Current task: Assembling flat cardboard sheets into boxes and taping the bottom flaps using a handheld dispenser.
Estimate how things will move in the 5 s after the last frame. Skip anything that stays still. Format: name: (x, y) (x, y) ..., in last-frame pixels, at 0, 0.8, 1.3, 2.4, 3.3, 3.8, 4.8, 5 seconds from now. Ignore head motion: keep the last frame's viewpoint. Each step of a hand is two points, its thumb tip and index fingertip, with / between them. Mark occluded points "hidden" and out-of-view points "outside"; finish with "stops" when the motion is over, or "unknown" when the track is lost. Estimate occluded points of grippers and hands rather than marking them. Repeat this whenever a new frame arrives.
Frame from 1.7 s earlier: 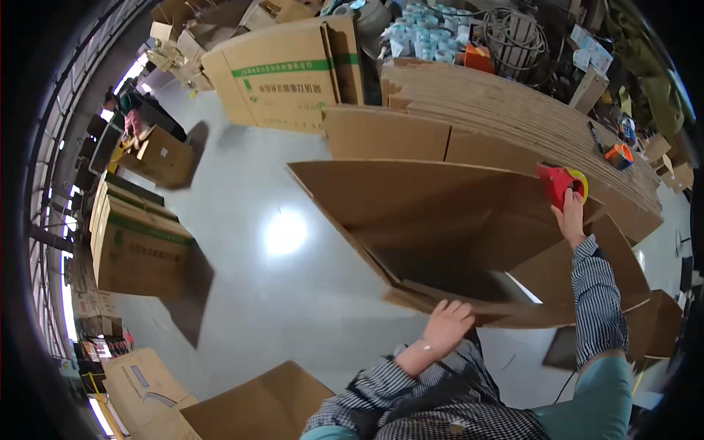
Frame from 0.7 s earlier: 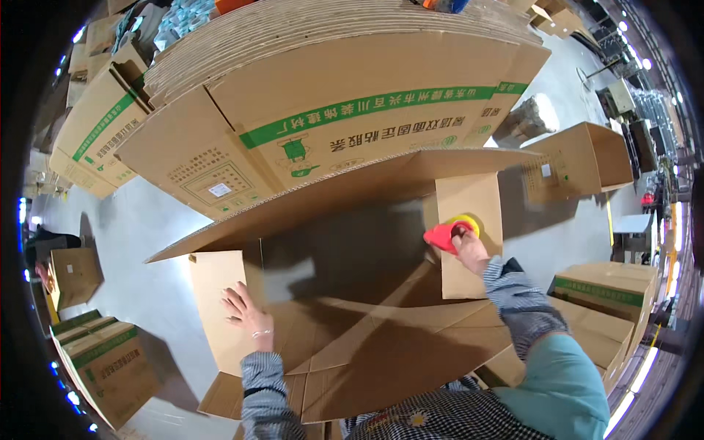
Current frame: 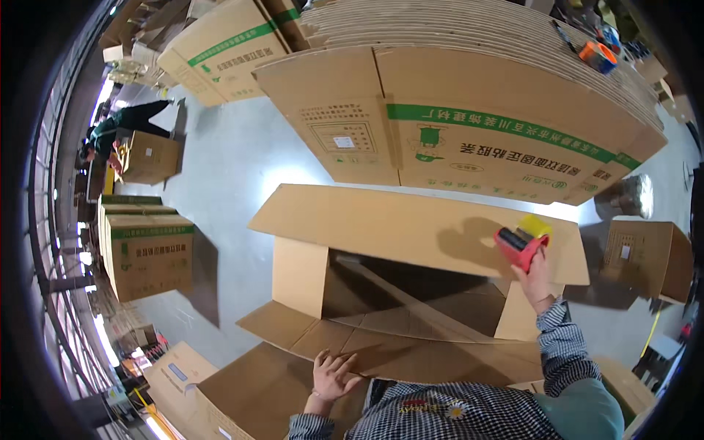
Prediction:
red tape dispenser with yellow roll: (521, 243) (420, 280) (419, 279) (444, 283) (387, 334) (361, 256) (536, 299) (588, 314)
large cardboard box with green print: (407, 286) (421, 243) (421, 243) (433, 255) (426, 252) (426, 252) (445, 265) (456, 272)
left hand: (354, 362)/(349, 352) (402, 247)/(402, 243) (402, 235)/(403, 220) (421, 279)/(422, 249) (362, 282)/(378, 291) (283, 220)/(290, 220) (408, 241)/(384, 222) (474, 258)/(457, 232)
right hand: (514, 265)/(526, 244) (419, 297)/(427, 289) (418, 297)/(424, 286) (441, 296)/(446, 295) (384, 351)/(395, 337) (355, 269)/(372, 254) (532, 303)/(544, 293) (585, 323)/(593, 314)

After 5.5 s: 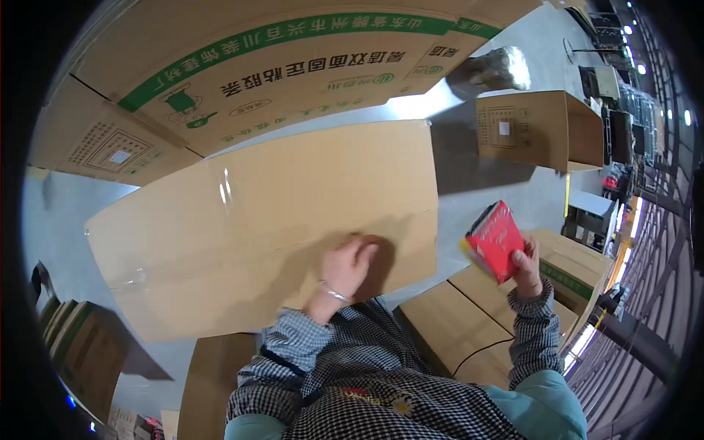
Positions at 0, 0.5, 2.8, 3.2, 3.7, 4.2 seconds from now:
red tape dispenser with yellow roll: (495, 242) (433, 262) (481, 177) hidden hidden hidden
large cardboard box with green print: (280, 231) (280, 231) (239, 222) (156, 312) (163, 433) hidden
left hand: (371, 245)/(369, 233) (365, 231)/(388, 253) (130, 293)/(123, 312) (114, 383)/(126, 384) (218, 433)/(193, 439) outside
right hand: (515, 253)/(503, 240) (450, 285)/(457, 262) (468, 182)/(463, 182) unknown

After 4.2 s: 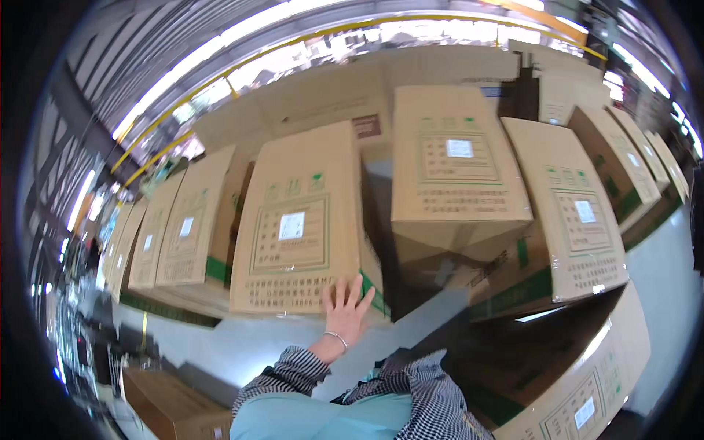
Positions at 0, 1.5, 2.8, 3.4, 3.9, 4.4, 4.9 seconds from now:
red tape dispenser with yellow roll: hidden (602, 436) (633, 235) (582, 171) (575, 166) (535, 154) (549, 373)
large cardboard box with green print: hidden (605, 344) (572, 194) (516, 160) (510, 153) (488, 118) hidden
tall assembled cardboard box: (561, 220) (547, 220) (498, 194) (436, 178) (427, 169) hidden hidden
tall assembled cardboard box: (303, 225) (345, 210) (345, 210) (345, 210) (345, 210) hidden hidden
left hand: (377, 316)/(375, 286) (537, 281)/(535, 250) (535, 252)/(522, 229) (498, 205)/(490, 189) (487, 198)/(476, 183) (488, 161)/(483, 146) (557, 258)/(568, 241)

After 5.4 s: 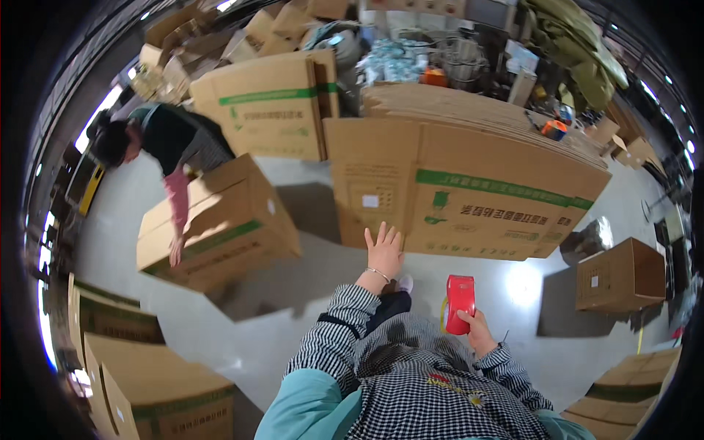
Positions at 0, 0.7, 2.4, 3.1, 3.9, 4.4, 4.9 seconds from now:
red tape dispenser with yellow roll: (458, 304) (544, 185) (562, 277) (542, 227) (528, 298) (514, 300) (520, 291)
large cardboard box with green print: (462, 192) (462, 189) (490, 305) (515, 284) (510, 285) (515, 269) (515, 269)
left hand: (401, 255)/(396, 236) (473, 156)/(474, 137) (337, 310)/(324, 292) (446, 320)/(440, 307) (492, 287)/(491, 274) (510, 288)/(509, 289) (520, 279)/(522, 276)
right hand: (457, 312)/(456, 304) (539, 192)/(541, 185) (566, 290)/(567, 277) (547, 244)/(547, 229) (536, 308)/(538, 300) (518, 312)/(520, 304) (520, 306)/(525, 295)

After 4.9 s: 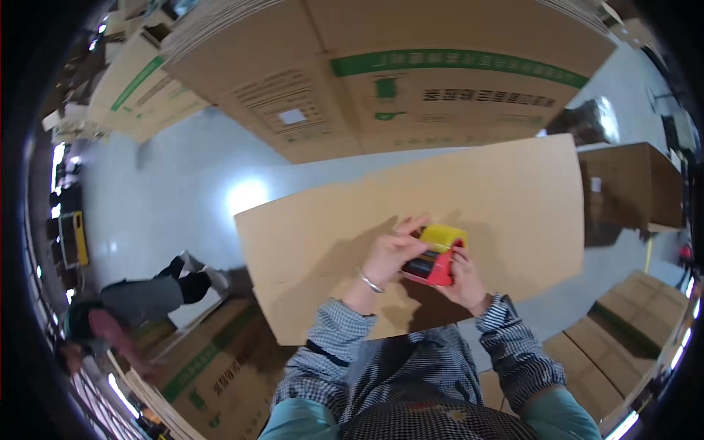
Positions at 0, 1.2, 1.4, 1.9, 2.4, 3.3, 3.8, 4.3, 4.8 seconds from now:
red tape dispenser with yellow roll: (435, 256) (455, 333) (443, 335) (357, 322) (328, 283) (535, 221) (588, 196) (591, 197) (511, 209)
large cardboard box with green print: (412, 231) (419, 248) (423, 246) (337, 266) (351, 246) (418, 236) (425, 235) (406, 242) (214, 279)
left hand: (421, 248)/(428, 239) (426, 262)/(412, 233) (423, 260)/(408, 230) (313, 311)/(336, 305) (266, 277)/(262, 275) (420, 234)/(386, 218) (471, 222)/(440, 204) (283, 300)/(271, 315) (102, 383)/(106, 399)
right hand: (432, 283)/(442, 263) (457, 320)/(458, 316) (440, 317)/(438, 313) (371, 347)/(372, 318) (334, 286)/(343, 265) (539, 230)/(546, 212) (582, 201)/(583, 187) (560, 211)/(563, 202) (475, 164)/(476, 150)

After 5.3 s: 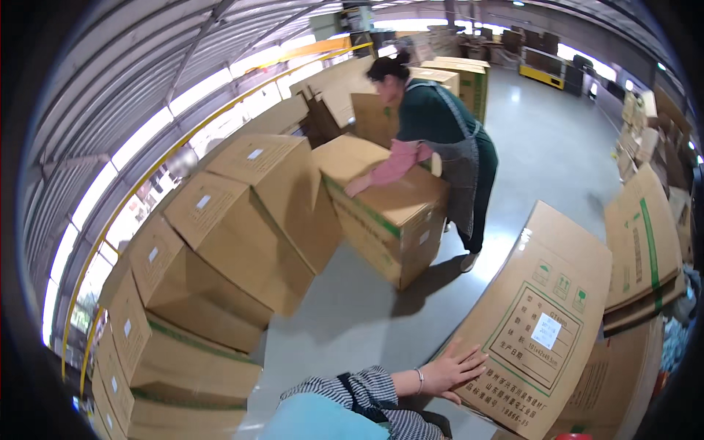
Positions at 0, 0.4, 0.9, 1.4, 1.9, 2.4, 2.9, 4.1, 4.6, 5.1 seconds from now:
red tape dispenser with yellow roll: (572, 437) (581, 385) (601, 338) (600, 340) (600, 325) (583, 300) (530, 234) (624, 277) (638, 391) (640, 394)
large cardboard box with green print: (533, 324) (529, 318) (533, 297) (540, 281) (535, 284) (511, 265) (456, 212) (620, 254) (636, 264) hidden
left hand: (459, 399)/(481, 365) (460, 333)/(446, 318) (473, 321)/(464, 311) (481, 303)/(473, 288) (490, 308)/(480, 291) (458, 310)/(446, 289) (401, 252)/(395, 241) (584, 239)/(599, 224) (615, 228)/(622, 219) (625, 278)/(638, 262)
right hand: (570, 427)/(571, 426) (577, 383)/(575, 383) (591, 346)/(593, 346) (587, 340)/(589, 342) (587, 325)/(590, 326) (573, 308)/(575, 307) (517, 239)/(529, 243) (614, 277)/(620, 285) (624, 390)/(632, 395) (597, 425)/(606, 433)

